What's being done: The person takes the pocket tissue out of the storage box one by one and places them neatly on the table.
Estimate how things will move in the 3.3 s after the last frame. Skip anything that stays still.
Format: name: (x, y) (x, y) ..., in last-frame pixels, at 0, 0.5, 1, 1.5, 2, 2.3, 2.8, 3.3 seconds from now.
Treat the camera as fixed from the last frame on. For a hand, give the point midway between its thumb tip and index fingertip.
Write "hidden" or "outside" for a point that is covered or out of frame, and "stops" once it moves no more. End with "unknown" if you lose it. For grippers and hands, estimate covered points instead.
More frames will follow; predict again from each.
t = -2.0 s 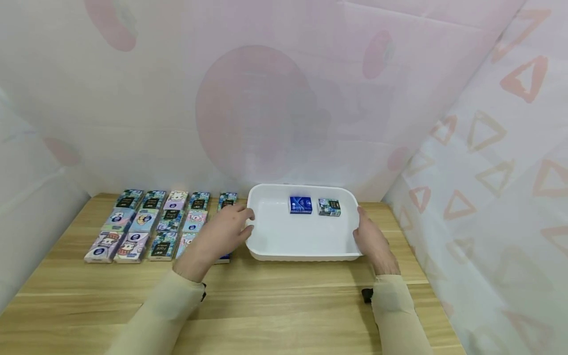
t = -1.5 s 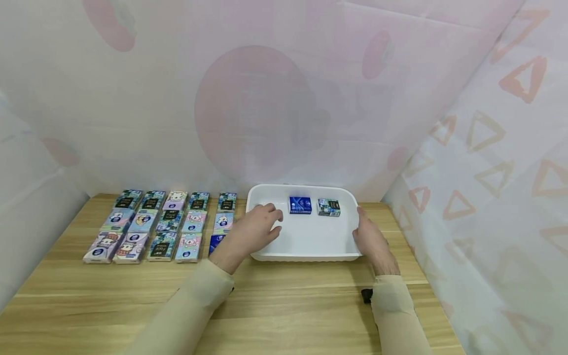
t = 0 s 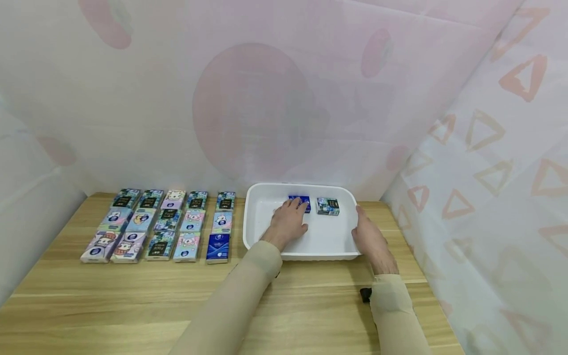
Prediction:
dark blue tissue pack: (299, 204) (299, 205) (302, 212) (301, 217) (297, 219) (291, 221) (279, 224) (265, 222)
left hand: (299, 212) (295, 213) (295, 214) (294, 219) (292, 221) (287, 222) (275, 225) (261, 228)

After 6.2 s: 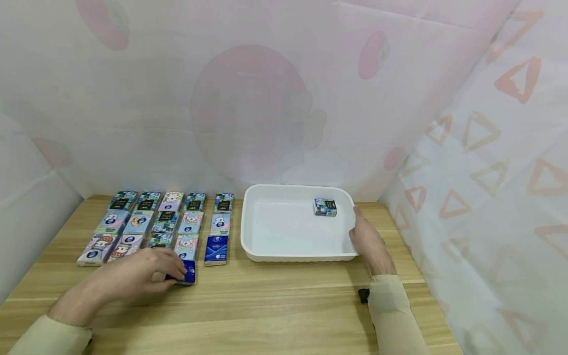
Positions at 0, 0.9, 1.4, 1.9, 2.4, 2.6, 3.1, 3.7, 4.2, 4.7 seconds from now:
left hand: (175, 283) (182, 271) (213, 253) (245, 239) (270, 230) (278, 227) (298, 220) (314, 213) (326, 215) (326, 216)

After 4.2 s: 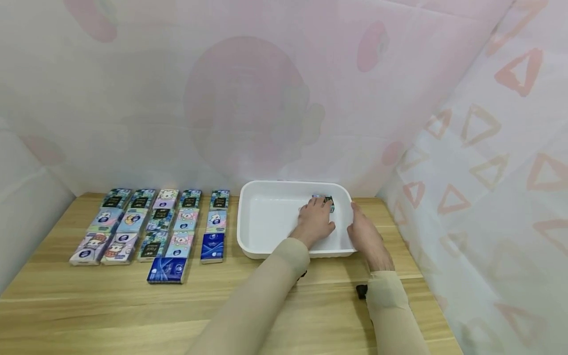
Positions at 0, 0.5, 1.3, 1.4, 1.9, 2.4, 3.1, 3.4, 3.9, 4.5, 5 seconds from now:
green floral tissue pack: (324, 203) (323, 204) (322, 213) (322, 215) (324, 216) (313, 214) (294, 211) (284, 209) (258, 212) (226, 227) (213, 247)
left hand: (323, 211) (323, 212) (326, 216) (325, 217) (323, 217) (318, 222) (296, 216) (281, 212) (257, 214) (227, 223) (213, 244)

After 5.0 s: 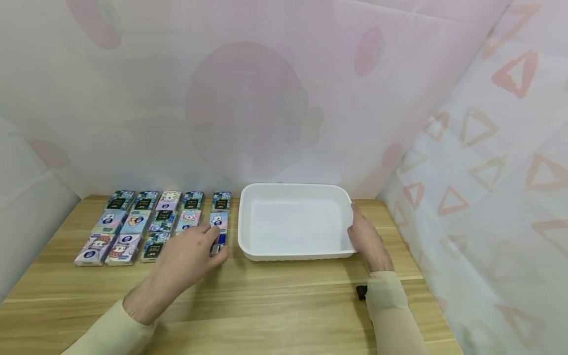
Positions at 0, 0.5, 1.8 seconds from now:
green floral tissue pack: (214, 248) (215, 265) (209, 271)
left hand: (215, 245) (214, 261) (208, 260)

